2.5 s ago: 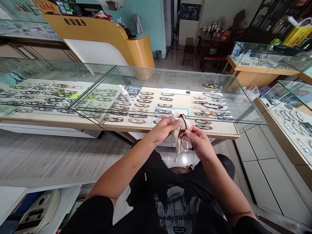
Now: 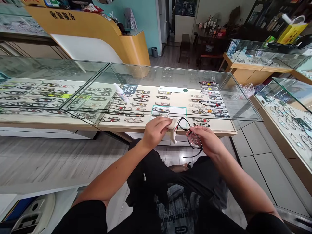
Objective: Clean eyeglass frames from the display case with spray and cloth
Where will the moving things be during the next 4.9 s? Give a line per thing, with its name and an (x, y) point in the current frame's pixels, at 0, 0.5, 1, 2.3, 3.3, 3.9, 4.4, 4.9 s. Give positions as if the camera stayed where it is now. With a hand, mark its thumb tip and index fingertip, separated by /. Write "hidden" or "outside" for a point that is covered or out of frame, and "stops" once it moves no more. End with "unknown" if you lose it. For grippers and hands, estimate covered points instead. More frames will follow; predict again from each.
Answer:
black eyeglasses with red tag: (190, 132) (189, 134) (187, 136) (187, 124) (187, 125) (188, 125) (187, 131) (196, 122)
beige cleaning cloth: (173, 129) (176, 135) (175, 138) (171, 153) (183, 139) (181, 143) (166, 150) (172, 136)
left hand: (169, 125)/(173, 124) (173, 130)/(179, 128) (176, 133)/(185, 132) (191, 134)/(186, 134) (191, 128)/(184, 135) (190, 124)/(185, 135) (190, 130)/(179, 142) (179, 124)/(178, 126)
right hand: (190, 128)/(189, 134) (187, 128)/(188, 135) (185, 132)/(187, 139) (189, 125)/(189, 127) (189, 127)/(188, 129) (192, 125)/(190, 128) (190, 133)/(185, 132) (197, 125)/(199, 126)

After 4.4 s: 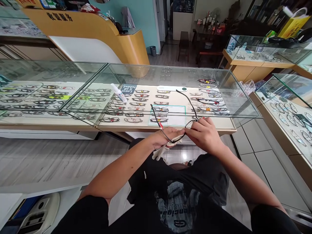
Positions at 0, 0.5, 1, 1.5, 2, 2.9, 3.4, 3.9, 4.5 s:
black eyeglasses with red tag: (185, 130) (193, 121) (191, 116) (185, 117) (183, 119) (186, 117) (187, 115) (186, 118) (185, 118)
beige cleaning cloth: (163, 149) (170, 135) (177, 130) (177, 136) (174, 140) (177, 135) (179, 133) (176, 136) (177, 132)
left hand: (186, 129)/(176, 140) (177, 123)/(176, 125) (182, 121)/(181, 122) (183, 123)/(182, 130) (184, 122)/(182, 130) (185, 123)/(185, 127) (186, 126)/(186, 127) (185, 121)/(186, 123) (186, 123)/(186, 122)
right hand: (187, 131)/(183, 131) (194, 123)/(196, 125) (193, 118)/(196, 120) (185, 117)/(188, 121) (185, 119)/(185, 123) (187, 117)/(183, 121) (189, 116)/(185, 117) (185, 120)/(183, 124) (186, 121)/(183, 126)

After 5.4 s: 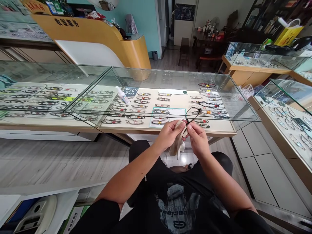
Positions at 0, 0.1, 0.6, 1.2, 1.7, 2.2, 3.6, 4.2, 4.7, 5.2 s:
black eyeglasses with red tag: (188, 122) (188, 122) (188, 121) (187, 122) (188, 120) (191, 120) (187, 121) (198, 117) (204, 115) (203, 116)
beige cleaning cloth: (178, 141) (178, 142) (181, 137) (180, 135) (181, 134) (182, 137) (180, 135) (176, 138) (146, 97) (145, 100)
left hand: (186, 123)/(188, 124) (186, 123)/(188, 126) (186, 124)/(187, 125) (186, 125)/(186, 126) (189, 130)/(188, 126) (189, 129)/(189, 129) (191, 133)/(187, 132) (182, 121)/(178, 130) (141, 69)/(140, 74) (148, 97)/(147, 87)
right hand: (188, 126)/(186, 133) (189, 125)/(188, 133) (188, 123)/(185, 130) (188, 124)/(186, 130) (189, 123)/(187, 127) (192, 122)/(190, 124) (188, 123)/(186, 126) (201, 118)/(196, 121) (209, 116)/(202, 122) (208, 118)/(201, 124)

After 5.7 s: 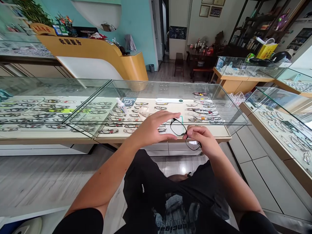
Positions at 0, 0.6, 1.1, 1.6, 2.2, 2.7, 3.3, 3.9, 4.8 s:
black eyeglasses with red tag: (186, 134) (185, 99) hidden hidden hidden hidden hidden (183, 130) (186, 139)
left hand: (178, 138)/(181, 115) (173, 118)/(171, 99) unknown
right hand: (187, 131)/(185, 138) (194, 122)/(194, 100) unknown

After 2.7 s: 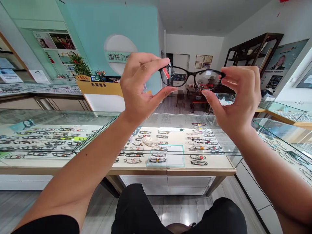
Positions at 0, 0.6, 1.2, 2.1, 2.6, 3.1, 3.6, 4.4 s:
black eyeglasses with red tag: (192, 76) (185, 138) (182, 156) (184, 164) (182, 171) (184, 141) (197, 132) (198, 134)
left hand: (172, 88)/(162, 63) (176, 145)/(172, 130) (176, 171)/(173, 159) (175, 174)/(180, 167) (178, 177)/(186, 182) (183, 172)/(188, 177) (182, 170)/(175, 184) (182, 156)/(178, 164)
right hand: (207, 94)/(218, 72) (196, 144)/(201, 132) (191, 172)/(195, 162) (193, 173)/(188, 169) (185, 178)/(182, 177) (190, 145)/(189, 145) (203, 133)/(202, 133) (204, 140)/(202, 139)

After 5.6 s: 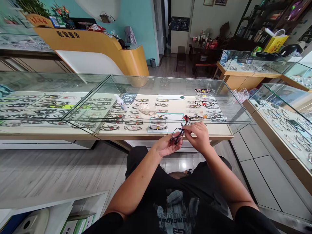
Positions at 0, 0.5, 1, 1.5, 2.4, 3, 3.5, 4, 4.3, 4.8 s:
dark-rimmed eyeglasses: (181, 130) (179, 136) (180, 137) (181, 139) (180, 142) (190, 135) (195, 140) (198, 142) (189, 144) (182, 144)
small white spray bottle: (121, 102) (121, 102) (121, 102) (121, 102) (121, 102) (121, 102) (121, 102) (131, 111) (140, 120) (165, 138)
left hand: (180, 133)/(181, 136) (178, 140)/(177, 141) (179, 142)/(176, 143) (173, 137)/(171, 139) (179, 141)/(179, 142) (171, 136)/(172, 138) (128, 107)/(123, 105) unknown
right hand: (185, 131)/(180, 131) (183, 137)/(181, 139) (182, 140)/(182, 142) (184, 142)/(184, 144) (184, 145)/(183, 147) (195, 138)/(193, 138) (206, 142)/(203, 142) (209, 141)/(208, 139) (204, 141)/(203, 139) (188, 142)/(191, 144)

